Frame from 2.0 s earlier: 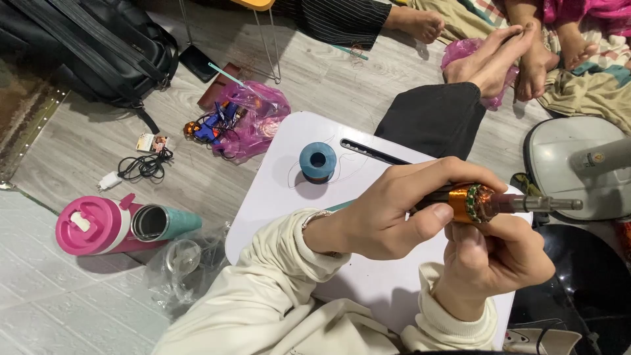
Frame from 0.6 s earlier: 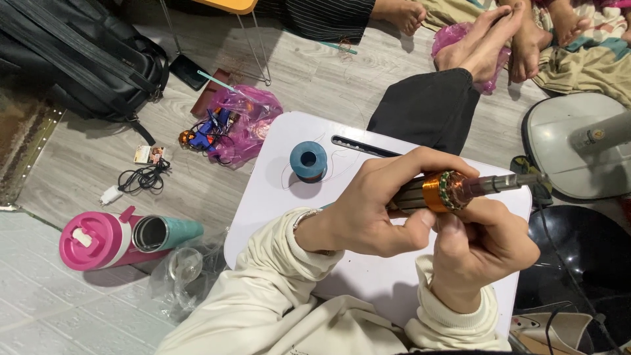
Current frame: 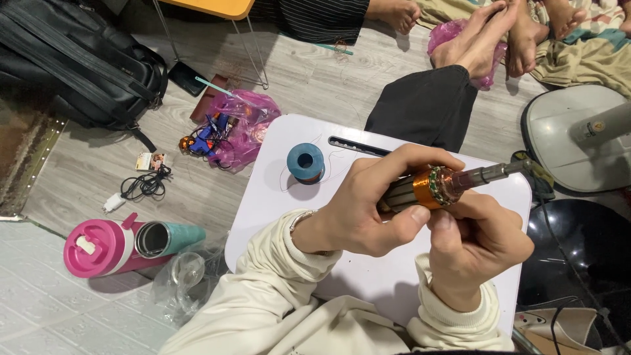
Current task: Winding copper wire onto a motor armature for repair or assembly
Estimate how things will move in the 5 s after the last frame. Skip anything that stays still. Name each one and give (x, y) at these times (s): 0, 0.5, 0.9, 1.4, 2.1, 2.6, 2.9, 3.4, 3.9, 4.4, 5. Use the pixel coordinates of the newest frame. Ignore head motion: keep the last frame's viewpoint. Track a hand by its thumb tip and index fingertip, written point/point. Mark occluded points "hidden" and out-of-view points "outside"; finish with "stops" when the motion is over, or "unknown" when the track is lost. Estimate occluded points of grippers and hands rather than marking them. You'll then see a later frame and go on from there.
left hand: (421, 217)/(451, 163) (416, 218)/(445, 163) (419, 224)/(442, 169) (411, 226)/(443, 171) (413, 222)/(442, 167) (415, 222)/(450, 169) (420, 219)/(458, 169) (420, 216)/(459, 168) (419, 219)/(461, 172) (417, 217)/(460, 173) (411, 211)/(454, 172)
right hand: (435, 213)/(444, 196) (434, 214)/(443, 194) (432, 218)/(438, 208) (430, 218)/(436, 205) (440, 216)/(452, 208) stops

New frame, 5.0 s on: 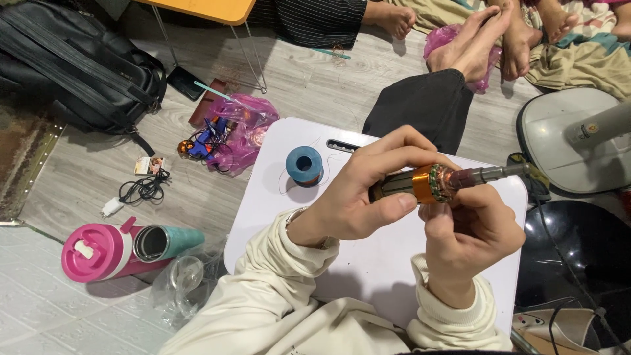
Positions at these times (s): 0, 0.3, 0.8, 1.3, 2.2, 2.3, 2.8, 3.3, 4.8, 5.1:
copper-wound motor armature: (433, 184) (439, 177) (432, 172) (431, 175) (432, 176) (434, 176) (439, 178) (439, 181) (443, 177) (447, 174)
left hand: (407, 208)/(448, 169) (413, 197)/(453, 152) (414, 200)/(451, 153) (415, 201)/(447, 167) (412, 208)/(448, 164) (416, 209)/(449, 162) (415, 208)/(448, 159) (412, 208)/(444, 167) (423, 209)/(448, 140) (427, 196)/(451, 141)
right hand: (437, 208)/(447, 203) (441, 197)/(451, 189) (433, 195)/(441, 186) (434, 197)/(441, 187) (433, 199)/(444, 182) (436, 199)/(445, 182) (449, 201)/(451, 185) (450, 200)/(455, 194) (449, 198)/(456, 184) (450, 196)/(456, 183)

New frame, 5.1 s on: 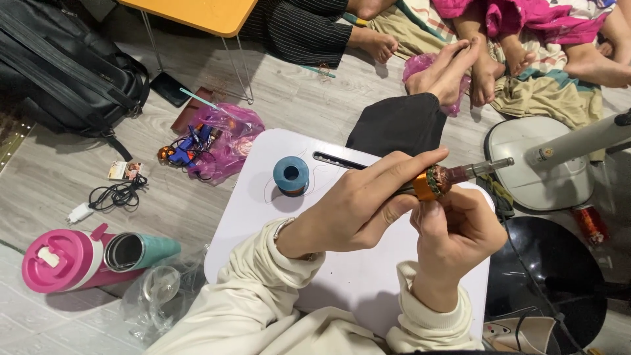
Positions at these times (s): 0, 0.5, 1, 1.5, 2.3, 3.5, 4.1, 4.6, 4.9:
copper-wound motor armature: (431, 183) (427, 186) (421, 186) (421, 185) (436, 176) (420, 183) (416, 184) stops
left hand: (415, 201)/(437, 153) (413, 197)/(441, 159) (408, 217)/(439, 161) (410, 214)/(437, 163) (430, 194)/(440, 154) (405, 203)/(435, 164) (407, 210)/(431, 163) (404, 209)/(431, 167) (403, 207)/(432, 167)
right hand: (431, 204)/(437, 192) (428, 206)/(439, 199) (420, 208)/(428, 198) (424, 207)/(432, 198) (433, 200)/(438, 201) (417, 207)/(428, 193) stops

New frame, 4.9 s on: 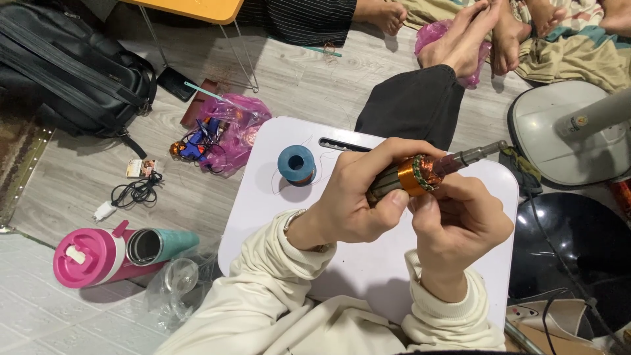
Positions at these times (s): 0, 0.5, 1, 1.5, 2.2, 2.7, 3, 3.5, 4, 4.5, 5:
copper-wound motor armature: (417, 176) (418, 174) (418, 175) (416, 174) (422, 170) (432, 165) (426, 167) (421, 170) (417, 173) stops
left hand: (401, 201)/(433, 154) (399, 200)/(435, 152) (402, 207)/(433, 156) (411, 210)/(432, 159) (410, 196)/(428, 151) (422, 182)/(442, 136) (411, 194)/(440, 146) (403, 196)/(436, 151) (396, 195)/(432, 156) (399, 203)/(431, 159) (410, 214)/(435, 161)
right hand: (422, 200)/(434, 187) (425, 199)/(433, 184) (422, 200)/(433, 183) (421, 202)/(430, 183) (426, 195)/(436, 183) (431, 188)/(442, 182) (428, 191)/(438, 182) (426, 194)/(435, 183) (422, 198)/(434, 186) stops

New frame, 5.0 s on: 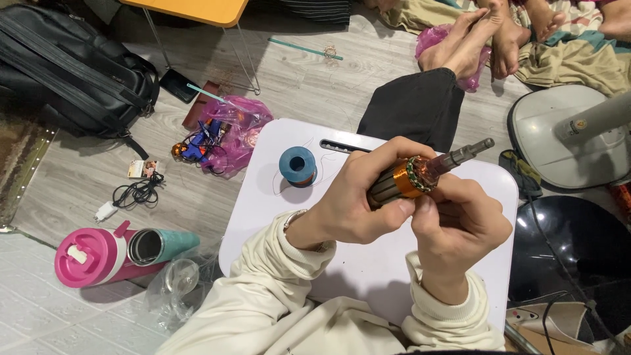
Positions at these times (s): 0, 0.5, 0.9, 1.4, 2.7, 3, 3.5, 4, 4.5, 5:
copper-wound motor armature: (414, 177) (425, 174) (431, 168) (418, 173) (418, 180) (419, 179) (417, 178) (420, 179) (419, 184) (415, 181)
left hand: (410, 214)/(435, 161) (407, 194)/(434, 158) (408, 176)/(447, 139) (401, 194)/(435, 155) (398, 208)/(432, 160) (408, 213)/(435, 160) (398, 197)/(433, 158) (394, 198)/(435, 156) (398, 208)/(430, 165) (409, 215)/(430, 161)
right hand: (422, 201)/(431, 189) (424, 197)/(437, 185) (429, 193)/(440, 180) (422, 198)/(432, 183) (421, 203)/(435, 191) (424, 202)/(437, 186) (421, 200)/(434, 183) (427, 198)/(437, 185) (427, 208)/(437, 201) (422, 204)/(433, 189)

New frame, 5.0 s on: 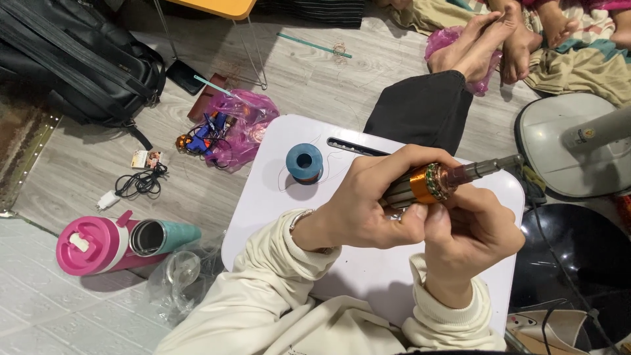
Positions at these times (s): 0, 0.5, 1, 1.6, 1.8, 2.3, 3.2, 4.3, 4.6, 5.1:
copper-wound motor armature: (430, 183) (430, 184) (429, 184) (429, 183) (434, 180) (433, 178) (435, 172) (427, 173) (431, 178) (424, 182)
left hand: (424, 217)/(450, 163) (421, 214)/(452, 166) (421, 213)/(454, 166) (443, 218)/(442, 159) (446, 220)/(443, 161) (445, 209)/(438, 152) (422, 203)/(457, 152) (416, 198)/(447, 156) (415, 206)/(452, 159) (409, 210)/(444, 166)
right hand: (434, 206)/(447, 192) (434, 210)/(447, 190) (434, 210)/(445, 194) (429, 204)/(446, 191) (439, 197)/(453, 188) (439, 194)/(450, 187) (439, 192)/(450, 180) (435, 203)/(448, 194) (435, 205)/(444, 195) (429, 206)/(440, 201)

